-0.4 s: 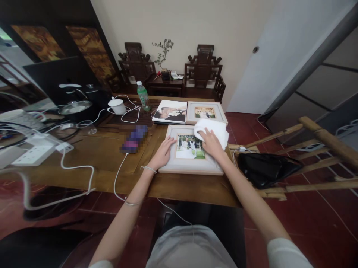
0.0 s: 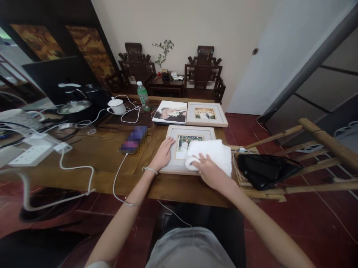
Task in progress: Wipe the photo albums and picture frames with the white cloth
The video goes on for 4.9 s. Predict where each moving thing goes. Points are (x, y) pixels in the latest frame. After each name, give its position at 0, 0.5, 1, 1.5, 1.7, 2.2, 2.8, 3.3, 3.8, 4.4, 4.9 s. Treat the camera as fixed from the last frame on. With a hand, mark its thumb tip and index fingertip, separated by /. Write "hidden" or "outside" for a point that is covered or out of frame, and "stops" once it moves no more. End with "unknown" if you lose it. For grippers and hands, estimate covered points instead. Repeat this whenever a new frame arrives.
white cloth: (209, 155) (212, 136) (208, 155) (210, 132) (208, 132) (204, 155) (206, 145) (206, 140) (202, 155) (190, 132) (214, 156)
left hand: (171, 148)/(177, 141) (173, 149)/(178, 143) (176, 149)/(177, 140) (175, 149)/(178, 142) (175, 149)/(178, 142) (174, 149)/(177, 141) (174, 149)/(177, 141) (173, 148)/(177, 141) (175, 147)/(177, 141) (173, 145)/(172, 134) (173, 147)/(176, 141)
right hand: (204, 169)/(191, 164) (205, 146)/(197, 138) (202, 170)/(190, 166) (202, 142)/(194, 135) (201, 143)/(192, 138) (203, 172)/(187, 164) (204, 160)/(191, 156) (202, 153)/(189, 144) (200, 171)/(184, 167) (180, 144)/(174, 141) (208, 172)/(196, 171)

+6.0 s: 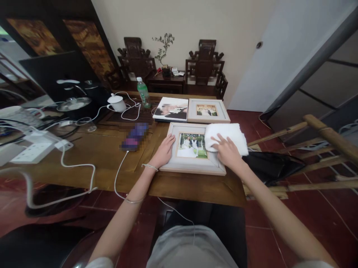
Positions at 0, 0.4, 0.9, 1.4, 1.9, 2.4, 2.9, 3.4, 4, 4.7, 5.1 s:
white cloth: (226, 138) (226, 148) (204, 122) (209, 124) (222, 159) (213, 124) (215, 158) (212, 129) (213, 154) (210, 149) (209, 149)
right hand: (222, 152)/(211, 147) (223, 162)/(210, 156) (203, 137)/(189, 131) (206, 133)/(198, 133) (220, 174)/(202, 171) (211, 136)/(200, 129) (214, 173)/(197, 166) (206, 141)/(197, 134) (209, 171)/(196, 166) (204, 165)/(193, 160) (202, 162)/(191, 155)

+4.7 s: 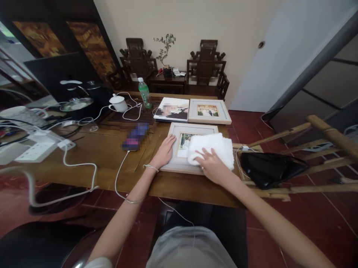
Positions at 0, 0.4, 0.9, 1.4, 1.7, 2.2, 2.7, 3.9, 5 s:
white cloth: (211, 150) (209, 149) (210, 136) (210, 143) (206, 128) (202, 156) (205, 130) (212, 125) (224, 134)
right hand: (205, 166)/(194, 160) (202, 162)/(192, 156) (202, 149)/(194, 144) (206, 156)/(191, 149) (205, 142)/(191, 138) (203, 174)/(184, 169) (200, 145)/(188, 139) (206, 136)/(198, 133) (220, 147)/(209, 141)

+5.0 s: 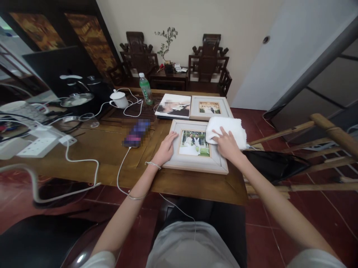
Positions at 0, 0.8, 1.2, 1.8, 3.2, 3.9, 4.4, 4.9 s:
white cloth: (226, 132) (194, 152) (228, 157) (226, 132) (216, 157) (213, 132) (209, 152) (211, 131)
right hand: (221, 145)/(211, 139) (181, 167)/(178, 165) (219, 172)/(208, 168) (220, 144)/(209, 139) (212, 175)/(197, 168) (207, 146)/(198, 140) (207, 167)/(191, 160) (205, 145)/(194, 138)

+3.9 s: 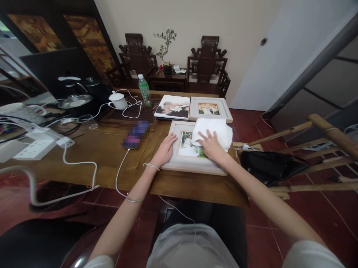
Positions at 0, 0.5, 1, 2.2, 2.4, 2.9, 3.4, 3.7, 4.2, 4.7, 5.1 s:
white cloth: (213, 132) (209, 153) (210, 132) (211, 145) (206, 159) (213, 126) (204, 158) (205, 139) (203, 140) (203, 141) (202, 133)
right hand: (207, 147)/(197, 141) (207, 168)/(191, 161) (204, 146)/(194, 140) (206, 159)/(193, 154) (205, 175)/(187, 171) (207, 138)/(196, 131) (202, 175)/(185, 172) (203, 153)/(189, 148) (200, 155)/(186, 152) (204, 154)/(186, 151) (199, 146)/(186, 145)

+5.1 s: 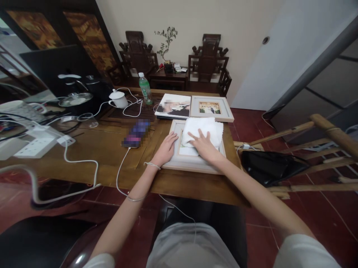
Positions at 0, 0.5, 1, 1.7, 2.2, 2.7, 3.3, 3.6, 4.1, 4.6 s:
white cloth: (203, 132) (192, 141) (206, 121) (231, 151) (227, 137) (230, 151) (227, 143) (230, 161) (223, 134) (225, 161)
left hand: (175, 143)/(181, 137) (174, 138)/(177, 130) (173, 145)/(179, 134) (172, 146)/(180, 137) stops
right hand: (199, 145)/(187, 144) (185, 155)/(178, 155) (198, 131)/(193, 132) (227, 165)/(214, 160) (224, 150)/(212, 145) (228, 166)/(212, 159) (226, 157)/(211, 151) (229, 177)/(211, 170) (220, 146)/(207, 140) (222, 178)/(205, 170)

